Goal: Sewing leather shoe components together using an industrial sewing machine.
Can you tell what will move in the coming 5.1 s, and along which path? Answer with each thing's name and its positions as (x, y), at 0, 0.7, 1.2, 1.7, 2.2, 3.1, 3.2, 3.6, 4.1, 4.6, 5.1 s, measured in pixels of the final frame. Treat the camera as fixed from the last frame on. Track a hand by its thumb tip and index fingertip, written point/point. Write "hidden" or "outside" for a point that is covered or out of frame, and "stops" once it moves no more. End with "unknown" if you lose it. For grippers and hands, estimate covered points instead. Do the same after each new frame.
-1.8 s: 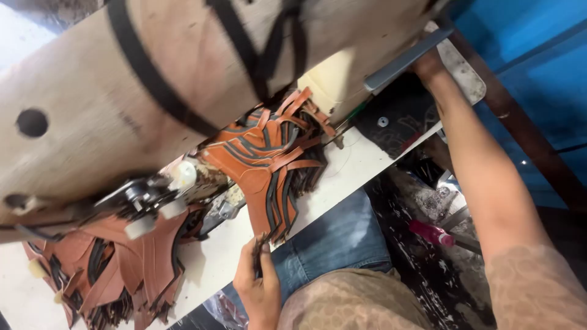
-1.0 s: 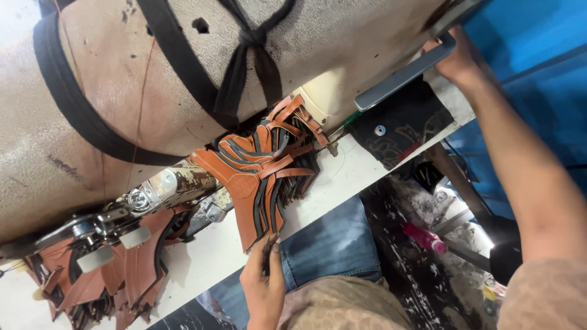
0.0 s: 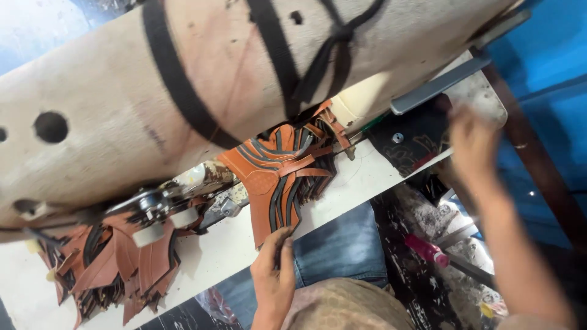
purple-handled thread snips: (278, 255) (226, 295) (226, 303) (215, 300) (176, 316) (210, 320) (214, 318) (222, 309) (209, 306) (217, 317) (225, 308)
small metal bobbin: hidden (254, 265) (248, 286) (232, 285) (195, 305) (229, 288) (232, 286) (240, 291) (225, 288) (238, 283) (248, 294)
small metal bobbin: hidden hidden hidden hidden hidden (271, 287) (272, 285) (270, 284) (273, 281) (276, 278) (279, 275)
left hand: (286, 241)/(286, 230) (250, 275)/(228, 262) (259, 290)/(242, 282) (238, 291)/(231, 274) (194, 312)/(194, 302) (224, 296)/(220, 281) (226, 294)/(222, 281) (247, 298)/(239, 283) (234, 294)/(225, 282) (237, 294)/(220, 281) (258, 304)/(245, 283)
right hand: (460, 112)/(452, 113) (272, 253)/(252, 245) (252, 268)/(257, 276) (277, 235)/(275, 257) (350, 190)/(347, 214) (244, 289)/(236, 284) (245, 287)/(238, 283) (245, 289)/(245, 284) (298, 233)/(297, 235) (250, 284)/(246, 276) (257, 286)/(253, 283)

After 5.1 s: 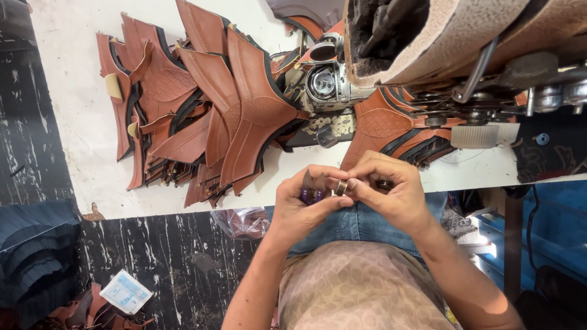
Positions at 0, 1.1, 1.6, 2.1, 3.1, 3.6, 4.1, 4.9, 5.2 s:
purple-handled thread snips: (311, 190) (296, 195) (333, 170) (324, 173) (311, 197) (316, 187) (337, 217) (301, 208) (321, 214)
small metal bobbin: (340, 187) (362, 139) (356, 154) (352, 167) (352, 180) (348, 216) (342, 205) (333, 188) (342, 177)
small metal bobbin: (384, 184) (405, 184) (404, 178) (404, 172) (398, 188) (385, 206) hidden hidden (389, 190)
left hand: (348, 200)/(345, 176) (321, 182)/(322, 174) (351, 161)/(351, 137) (355, 173)/(349, 164) (342, 187)/(344, 169) (340, 176)/(340, 179) (339, 189)/(342, 168) (336, 196)/(325, 178) (336, 188)/(337, 169)
right hand: (352, 184)/(348, 180) (401, 158)/(390, 162) (381, 141)/(380, 146) (368, 169)/(362, 151) (359, 191)/(358, 167) (354, 218)/(349, 208) (356, 182)/(355, 178) (393, 165)/(381, 162) (349, 187)/(346, 173)

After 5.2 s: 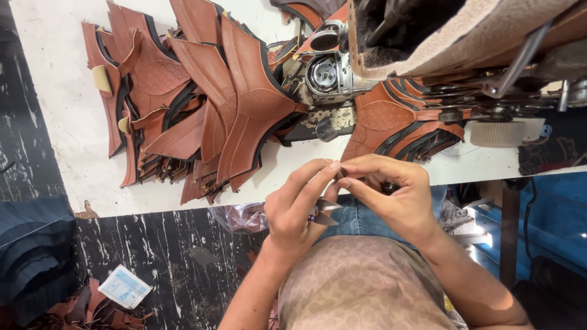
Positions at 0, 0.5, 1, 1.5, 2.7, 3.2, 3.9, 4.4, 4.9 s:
purple-handled thread snips: (319, 213) (316, 207) (269, 198) (276, 190) (266, 196) (388, 184) (310, 154) (248, 217) (290, 204)
small metal bobbin: (340, 173) (337, 175) (297, 175) (311, 172) (299, 180) (286, 183) (270, 187) (257, 195) (309, 186)
left hand: (335, 186)/(335, 166) (332, 186)/(331, 166) (301, 184)/(293, 166) (310, 179)/(305, 164) (305, 188)/(296, 173) (420, 184)/(428, 158) (329, 149)/(323, 148) (261, 198)/(255, 193) (310, 192)/(305, 176)
right hand: (348, 184)/(344, 170) (350, 181)/(350, 174) (448, 139)/(441, 143) (583, 131)/(572, 136) (560, 150)/(551, 162) (451, 181)/(438, 179) (585, 141)/(574, 144) (557, 148)/(551, 166) (336, 200)/(324, 160)

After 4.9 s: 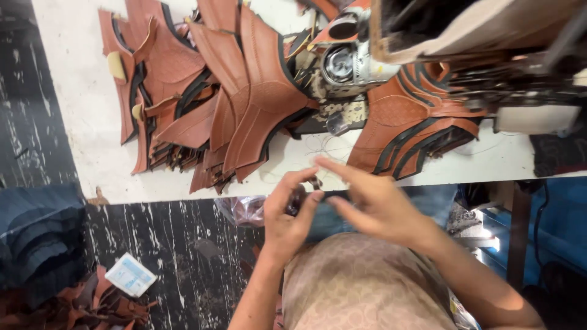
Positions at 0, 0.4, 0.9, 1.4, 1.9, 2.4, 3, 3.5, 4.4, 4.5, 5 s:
purple-handled thread snips: (295, 201) (291, 191) (264, 174) (300, 116) (295, 112) (283, 107) (321, 104) (321, 24) (342, 129) (336, 123) (290, 87)
small metal bobbin: (315, 184) (324, 179) (298, 164) (344, 102) (327, 113) (322, 101) hidden hidden hidden hidden hidden
left hand: (316, 190)/(311, 174) (327, 183)/(322, 171) (303, 164)/(292, 155) (344, 109)/(336, 106) (324, 121)/(326, 111) (318, 106)/(315, 104) (337, 83)/(333, 65) (345, 40)/(352, 34) (347, 136)/(350, 147) (337, 133)/(349, 143) (314, 79)/(308, 75)
right hand: (341, 200)/(331, 159) (379, 176)/(365, 167) (404, 202)/(406, 213) (579, 157)/(575, 156) (445, 181)/(443, 189) (560, 171)/(561, 190) (514, 164)/(511, 176) (393, 184)/(378, 188) (362, 189)/(356, 188) (367, 189)/(360, 189) (367, 206)/(359, 206)

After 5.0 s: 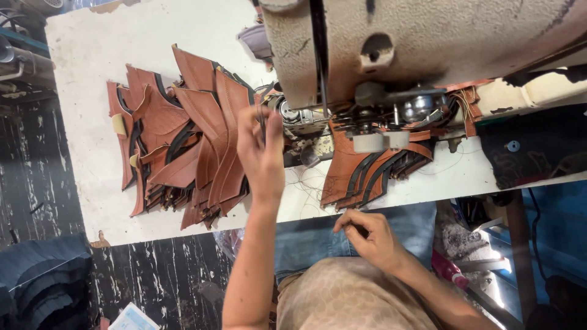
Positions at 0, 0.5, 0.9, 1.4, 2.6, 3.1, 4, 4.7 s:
purple-handled thread snips: (261, 126) (319, 190) (345, 236) (391, 230) (362, 213) (352, 193) (315, 180) (319, 165)
left hand: (280, 118)/(275, 116) (332, 187)/(319, 162) (341, 232)/(352, 224) (417, 226)/(414, 222) (376, 208)/(365, 214) (368, 190)/(356, 200) (338, 184)/(325, 197) (327, 155)/(319, 166)
right hand: (348, 227)/(340, 228) (400, 203)/(389, 202) (405, 201)/(387, 189) (514, 191)/(501, 194) outside (550, 74)/outside (548, 85)/(548, 75) (580, 66)/(578, 53)

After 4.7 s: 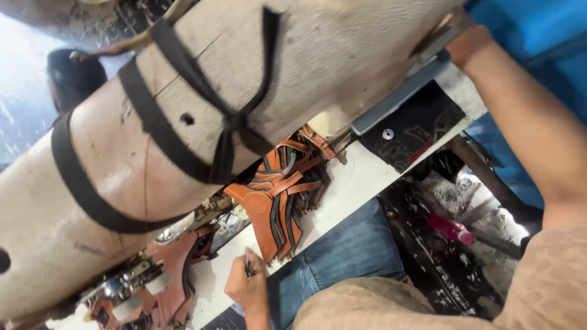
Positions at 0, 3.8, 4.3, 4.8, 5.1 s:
purple-handled thread snips: (249, 267) (252, 311) (235, 327) (210, 313) (191, 303)
left hand: (250, 253)/(250, 266) (264, 293)/(253, 309) (246, 301)/(238, 320) (266, 325)/(263, 303) (205, 290)/(202, 279)
right hand: (399, 44)/(390, 35) (404, 72)/(400, 59) (392, 77)/(383, 67) (285, 283)/(271, 275) (402, 209)/(403, 219)

